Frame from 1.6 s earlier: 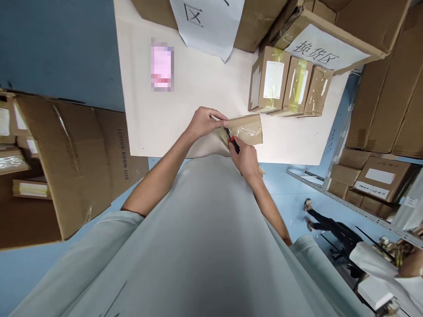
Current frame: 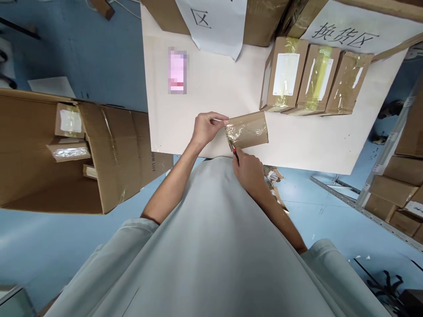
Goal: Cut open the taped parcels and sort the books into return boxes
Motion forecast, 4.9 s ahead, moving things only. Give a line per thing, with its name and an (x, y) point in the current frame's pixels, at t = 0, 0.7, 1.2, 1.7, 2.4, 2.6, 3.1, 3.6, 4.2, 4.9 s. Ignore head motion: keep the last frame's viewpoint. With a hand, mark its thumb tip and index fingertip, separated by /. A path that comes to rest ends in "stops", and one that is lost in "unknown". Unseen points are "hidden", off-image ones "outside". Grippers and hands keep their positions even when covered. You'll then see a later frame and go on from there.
small taped cardboard parcel: (247, 130) (246, 130) (246, 131) (246, 132) (243, 133) (244, 133) (244, 134) (239, 132) (213, 130) (219, 123)
red and black utility knife: (235, 155) (234, 148) (231, 145) (232, 154) (271, 144) (270, 143) (267, 143) (279, 156) (278, 142) (278, 142)
left hand: (229, 122)/(228, 120) (229, 122)/(228, 121) (228, 123)/(227, 120) (227, 122)/(227, 120) (260, 140)/(263, 126) (259, 143)/(263, 129) (260, 144)/(264, 133) (247, 142)/(251, 130) (187, 138)/(189, 126) (184, 120)/(192, 127)
right hand: (236, 156)/(235, 151) (236, 151)/(234, 148) (234, 150)/(232, 146) (237, 163)/(236, 151) (269, 143)/(265, 144) (268, 143)/(263, 145) (266, 147)/(264, 145) (275, 156)/(277, 149) (258, 134)/(257, 132) (244, 126)/(249, 119)

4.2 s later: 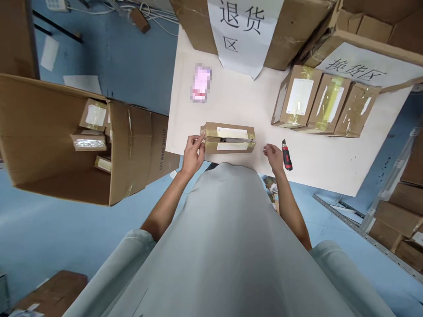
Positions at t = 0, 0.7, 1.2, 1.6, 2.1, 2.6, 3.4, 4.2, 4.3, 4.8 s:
small taped cardboard parcel: (228, 138) (233, 133) (231, 140) (233, 137) (234, 136) (235, 138) (236, 140) (239, 131) (238, 130) (241, 124)
left hand: (204, 143)/(206, 133) (205, 128)/(209, 134) (211, 153)/(208, 143) (212, 150)/(211, 141) (233, 147)/(233, 145) (217, 142)/(211, 131) (213, 151)/(214, 133) (222, 150)/(218, 139) (221, 146)/(217, 133) (218, 120)/(216, 116)
right hand: (268, 146)/(266, 145) (257, 138)/(262, 132) (258, 126)/(258, 132) (258, 123)/(258, 124) (246, 143)/(244, 145) (256, 154)/(261, 152) (250, 151)/(255, 139) (253, 150)/(256, 143) (254, 148)/(258, 140) (267, 128)/(268, 127)

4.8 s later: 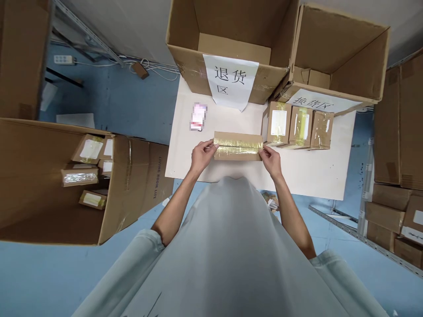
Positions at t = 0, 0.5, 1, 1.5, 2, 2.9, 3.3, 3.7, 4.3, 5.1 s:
small taped cardboard parcel: (238, 146) (243, 128) (234, 151) (245, 116) (237, 120) stops
small pink book: (232, 155) (232, 155) (232, 155) (232, 155) (232, 155) (232, 158) (235, 159) (245, 155) (308, 175) (297, 191)
left hand: (218, 144)/(215, 141) (216, 144)/(211, 134) (220, 160)/(213, 152) (218, 136)/(214, 120) (217, 140)/(217, 134) (228, 165)/(225, 165) (228, 161)/(223, 161) (236, 157)/(227, 148) (258, 158)/(253, 155) (249, 158)/(244, 142)
right hand: (259, 147)/(259, 146) (265, 147)/(269, 142) (247, 156)/(250, 157) (261, 137)/(267, 127) (248, 138)/(249, 138) (238, 170)/(236, 162) (237, 168)/(237, 160) (241, 162)/(238, 155) (278, 152)/(273, 144) (279, 160)/(267, 152)

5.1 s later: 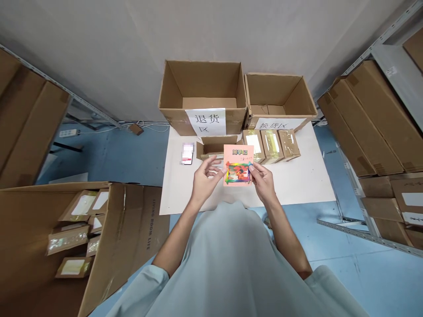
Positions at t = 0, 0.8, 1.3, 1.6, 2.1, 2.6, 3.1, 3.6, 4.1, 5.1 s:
small pink book: (238, 166) (236, 160) (238, 164) (242, 171) (238, 163) (237, 165) (234, 172) (236, 111) (229, 103) (229, 103)
white foam wrapping: (228, 195) (228, 195) (228, 195) (228, 195) (228, 195) (228, 195) (228, 195) (228, 195) (231, 178) (236, 184)
left hand: (227, 169)/(222, 159) (237, 176)/(235, 173) (226, 169)/(226, 163) (227, 168)/(229, 167) (226, 162)/(218, 165) (226, 157)/(224, 158) (221, 153)/(222, 161) (218, 114)/(215, 103) (218, 171)/(222, 165) (229, 184)/(230, 184)
right hand: (249, 165)/(242, 163) (233, 179)/(231, 170) (247, 170)/(243, 166) (249, 167)/(249, 165) (248, 164)/(247, 155) (247, 156)/(248, 165) (248, 154)/(243, 164) (246, 111)/(245, 109) (237, 177)/(243, 169) (236, 180)/(235, 181)

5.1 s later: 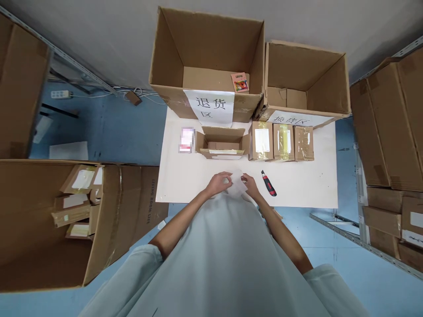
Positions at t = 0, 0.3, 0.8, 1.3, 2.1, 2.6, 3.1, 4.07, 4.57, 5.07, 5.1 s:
small taped cardboard parcel: (223, 144) (223, 144) (217, 141) (218, 158) (217, 184) (250, 190) (330, 258) hidden hidden hidden hidden
white foam wrapping: (236, 184) (232, 171) (235, 134) (213, 153) (215, 186) (249, 193) (324, 256) hidden hidden hidden hidden
taped cardboard parcel with white labels: (262, 141) (262, 141) (262, 141) (262, 141) (262, 141) (262, 141) (262, 141) (262, 141) (262, 141) (231, 157) (229, 158)
left hand: (229, 183)/(229, 183) (230, 168)/(230, 160) (218, 152)/(221, 145) (208, 173)/(215, 175) (189, 169)/(196, 173) (222, 173)/(223, 178) (316, 235)/(310, 230) (255, 155)/(248, 152) (251, 156)/(249, 154) (217, 167)/(216, 162) (214, 169)/(213, 163)
right hand: (236, 180)/(235, 180) (235, 174)/(237, 168) (244, 142)/(247, 131) (225, 162)/(221, 162) (243, 175)/(241, 175) (283, 206)/(277, 195) (343, 288)/(326, 276) (279, 171)/(274, 166) (263, 154)/(263, 149) (232, 172)/(237, 166) (233, 171)/(239, 165)

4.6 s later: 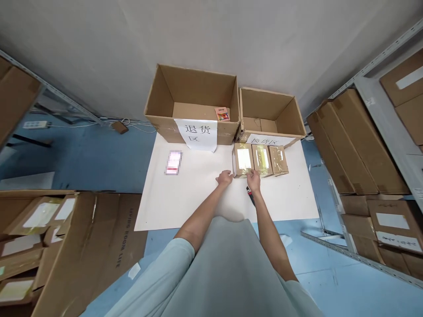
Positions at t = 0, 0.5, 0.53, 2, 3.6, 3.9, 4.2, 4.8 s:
taped cardboard parcel with white labels: (243, 159) (218, 175) (216, 177) (212, 192) (214, 194) (214, 193) (212, 195) (221, 192)
left hand: (235, 173)/(233, 172) (204, 186)/(203, 181) (201, 188)/(200, 183) (193, 199)/(193, 192) (194, 210)/(193, 200) (195, 205)/(197, 201) (193, 201)/(194, 197) (209, 210)/(209, 202)
right hand: (245, 170)/(246, 166) (218, 188)/(223, 184) (219, 188)/(225, 183) (228, 197)/(226, 194) (230, 205)/(232, 196) (231, 201)/(230, 197) (227, 196)/(228, 195) (240, 199)/(239, 199)

